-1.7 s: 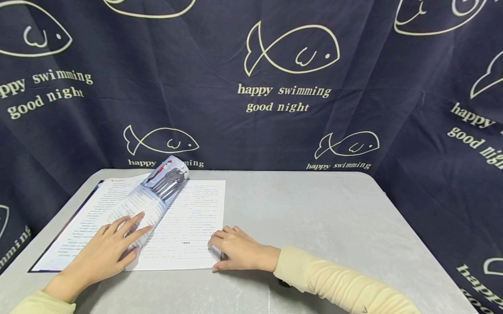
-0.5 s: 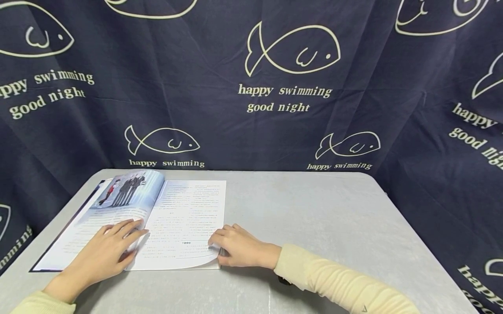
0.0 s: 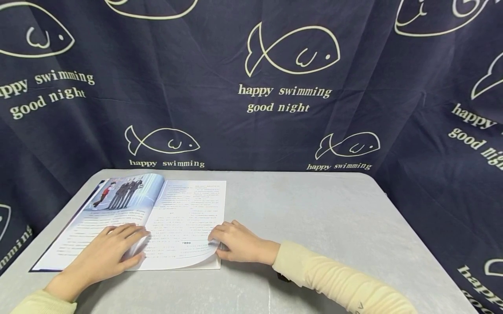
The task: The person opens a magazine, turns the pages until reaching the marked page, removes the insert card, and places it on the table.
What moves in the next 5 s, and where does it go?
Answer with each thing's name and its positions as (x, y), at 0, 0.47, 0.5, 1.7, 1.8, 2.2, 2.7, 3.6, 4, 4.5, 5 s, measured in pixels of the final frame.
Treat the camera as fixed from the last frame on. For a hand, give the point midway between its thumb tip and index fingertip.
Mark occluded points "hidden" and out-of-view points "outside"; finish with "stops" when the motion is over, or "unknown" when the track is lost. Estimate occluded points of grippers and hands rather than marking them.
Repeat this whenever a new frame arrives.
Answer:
left hand: (150, 245) (155, 249) (155, 249) (159, 255) (159, 255) (159, 252) (158, 248) (149, 230) (148, 228) (149, 233) (152, 236)
right hand: (217, 248) (215, 241) (215, 241) (211, 230) (212, 230) (213, 229) (214, 223) (217, 225) (214, 231) (213, 229) (210, 221)

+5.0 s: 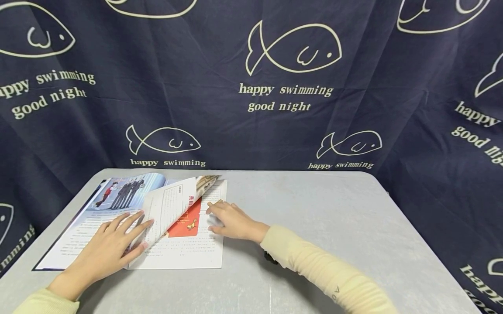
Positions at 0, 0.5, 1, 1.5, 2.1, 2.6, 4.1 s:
right hand: (211, 221) (210, 216) (207, 211) (206, 211) (203, 205) (201, 204) (197, 204)

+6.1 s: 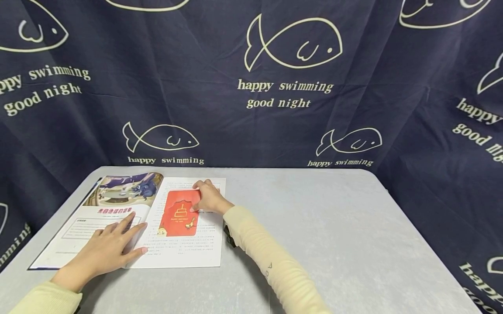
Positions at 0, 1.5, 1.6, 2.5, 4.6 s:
red card with gold cake design: (180, 212) (181, 212) (181, 212) (194, 214) hidden
right hand: (195, 199) (197, 197) (197, 197) (211, 198) unknown

